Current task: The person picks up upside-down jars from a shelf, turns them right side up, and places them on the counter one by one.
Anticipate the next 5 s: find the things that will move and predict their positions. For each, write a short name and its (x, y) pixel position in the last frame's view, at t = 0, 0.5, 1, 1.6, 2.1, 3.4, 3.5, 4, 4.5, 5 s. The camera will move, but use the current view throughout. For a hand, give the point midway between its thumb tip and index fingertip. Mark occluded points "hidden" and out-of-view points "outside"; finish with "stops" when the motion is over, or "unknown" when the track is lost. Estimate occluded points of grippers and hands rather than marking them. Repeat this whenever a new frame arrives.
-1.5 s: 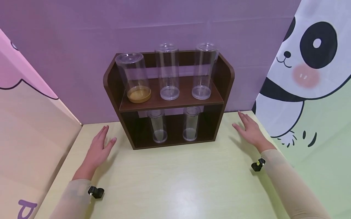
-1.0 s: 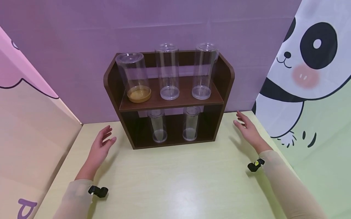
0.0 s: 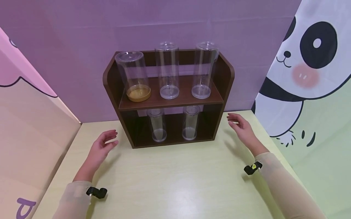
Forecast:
small clear plastic jar: (157, 125) (157, 125) (157, 125) (157, 125) (157, 125) (157, 124) (157, 124) (158, 125) (164, 135) (167, 141)
left hand: (114, 135) (116, 137) (118, 140) (127, 144) (145, 143) (153, 129) (153, 129) (154, 131) (160, 141) (163, 148)
right hand: (222, 118) (214, 119) (212, 119) stops

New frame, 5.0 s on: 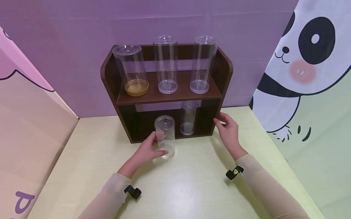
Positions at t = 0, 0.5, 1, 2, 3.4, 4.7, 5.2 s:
small clear plastic jar: (166, 136) (167, 138) (170, 140) (175, 143) (177, 137) stops
left hand: (161, 144) (162, 145) (165, 147) (170, 149) (162, 146) (153, 139) (151, 133)
right hand: (209, 116) (208, 122) (183, 126) (170, 131) (184, 128) (189, 137) (187, 141)

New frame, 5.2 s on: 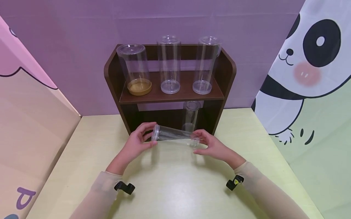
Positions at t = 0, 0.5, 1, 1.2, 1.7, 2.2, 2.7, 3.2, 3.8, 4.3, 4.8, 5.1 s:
small clear plastic jar: (176, 136) (175, 135) (174, 138) (175, 139) (174, 140) (163, 140) (146, 139) (135, 139) (131, 138) stops
left hand: (153, 133) (154, 127) (164, 126) (169, 126) (168, 128) (158, 128) (140, 128) (128, 126) (125, 126) (126, 127) (125, 126) (122, 124)
right hand: (188, 142) (184, 143) (175, 150) (172, 151) (171, 151) (175, 149) (179, 148) stops

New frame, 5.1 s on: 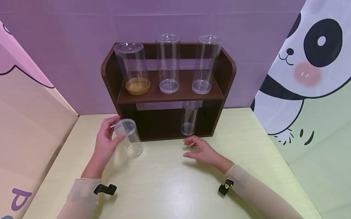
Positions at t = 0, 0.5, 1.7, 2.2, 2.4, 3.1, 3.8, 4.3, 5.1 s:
small clear plastic jar: (189, 117) (189, 117) (189, 117) (189, 117) (190, 118) (189, 118) (188, 121) (186, 128) (185, 136)
left hand: (120, 124) (112, 110) (113, 104) stops
right hand: (179, 148) (179, 148) (186, 139) (188, 128) (187, 126) (185, 124) (184, 127) (182, 134) (181, 144)

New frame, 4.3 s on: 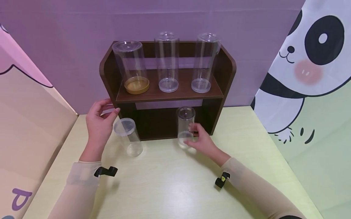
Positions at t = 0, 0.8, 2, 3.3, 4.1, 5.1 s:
small clear plastic jar: (186, 127) (184, 136) (182, 138) (177, 141) (182, 134) (183, 135)
left hand: (113, 104) (113, 105) (151, 120) (172, 129) (162, 131) (159, 137)
right hand: (182, 133) (181, 143) (179, 145) (175, 146) (186, 137) (193, 131)

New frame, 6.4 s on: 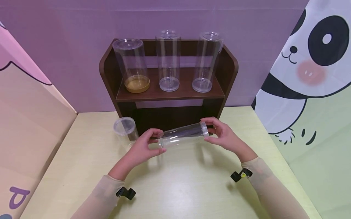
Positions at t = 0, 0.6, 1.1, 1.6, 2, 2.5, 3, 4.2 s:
small clear plastic jar: (183, 134) (183, 134) (182, 134) (181, 137) (180, 140) (179, 140) (175, 139) (154, 134)
left hand: (160, 140) (163, 143) (165, 146) (170, 149) (173, 151) (172, 151) (160, 151) (151, 161)
right hand: (197, 129) (194, 126) (187, 124) (180, 126) (177, 128) (176, 129) (171, 125) (147, 122)

